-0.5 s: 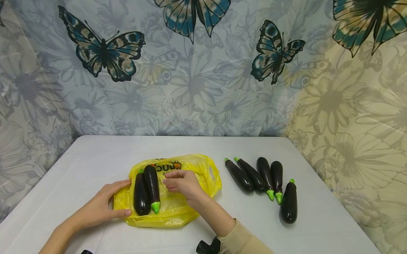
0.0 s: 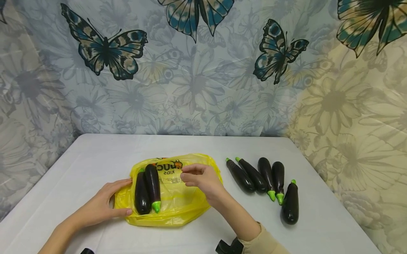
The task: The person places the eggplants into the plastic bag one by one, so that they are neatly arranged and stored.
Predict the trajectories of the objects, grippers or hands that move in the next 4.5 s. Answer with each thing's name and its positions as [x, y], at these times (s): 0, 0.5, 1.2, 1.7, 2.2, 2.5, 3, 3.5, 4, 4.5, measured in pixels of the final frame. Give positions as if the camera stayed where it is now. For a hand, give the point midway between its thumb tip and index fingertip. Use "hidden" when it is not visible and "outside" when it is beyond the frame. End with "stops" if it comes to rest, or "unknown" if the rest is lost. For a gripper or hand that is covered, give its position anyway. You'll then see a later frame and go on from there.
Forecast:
dark purple eggplant: [241, 176] [241, 176] [241, 176] [241, 176] [241, 176] [241, 176] [241, 176] [240, 177] [236, 177] [232, 179]
right hand: [186, 174] [225, 169] [254, 161] [253, 163] [249, 165] [246, 167] [247, 167] [246, 167] [238, 174] [235, 174]

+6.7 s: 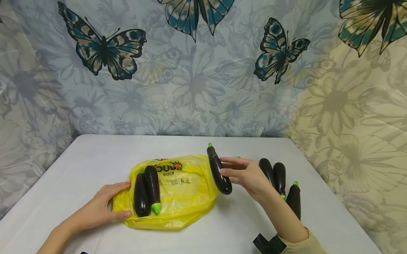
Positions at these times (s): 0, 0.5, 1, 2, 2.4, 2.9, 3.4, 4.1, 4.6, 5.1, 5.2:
dark purple eggplant: [219, 171] [199, 185] [196, 188] [169, 187] [167, 190] [165, 193] stops
right hand: [226, 166] [206, 181] [203, 183] [174, 182] [170, 187] [170, 190] [169, 191] [170, 190] stops

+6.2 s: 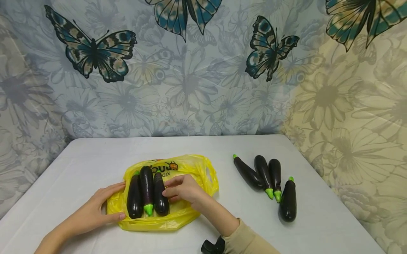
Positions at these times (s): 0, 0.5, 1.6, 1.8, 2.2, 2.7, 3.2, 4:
right hand: [167, 190] [167, 192] [170, 188] [170, 187] [170, 185] [174, 178] [186, 166] [281, 149]

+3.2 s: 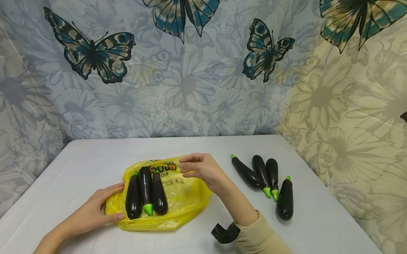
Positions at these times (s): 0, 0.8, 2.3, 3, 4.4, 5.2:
dark purple eggplant: [273, 178] [273, 178] [273, 178] [272, 178] [272, 176] [271, 166]
right hand: [185, 166] [278, 149] [280, 160] [278, 162] [279, 160] [284, 150]

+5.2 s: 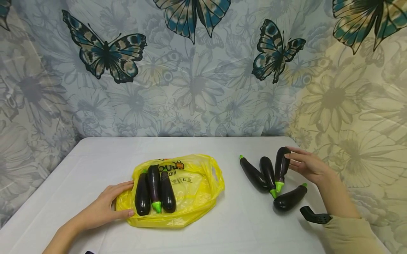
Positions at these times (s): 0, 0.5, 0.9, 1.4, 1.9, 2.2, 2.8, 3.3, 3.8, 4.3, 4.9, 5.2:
dark purple eggplant: [281, 168] [276, 164] [263, 168] [245, 172] [226, 172] [211, 175] [183, 175] [182, 180] [181, 181] [181, 182] [179, 184] [179, 186]
right hand: [293, 152] [289, 149] [274, 151] [252, 152] [233, 152] [218, 154] [190, 155] [187, 162] [186, 164] [185, 165] [183, 168] [182, 170]

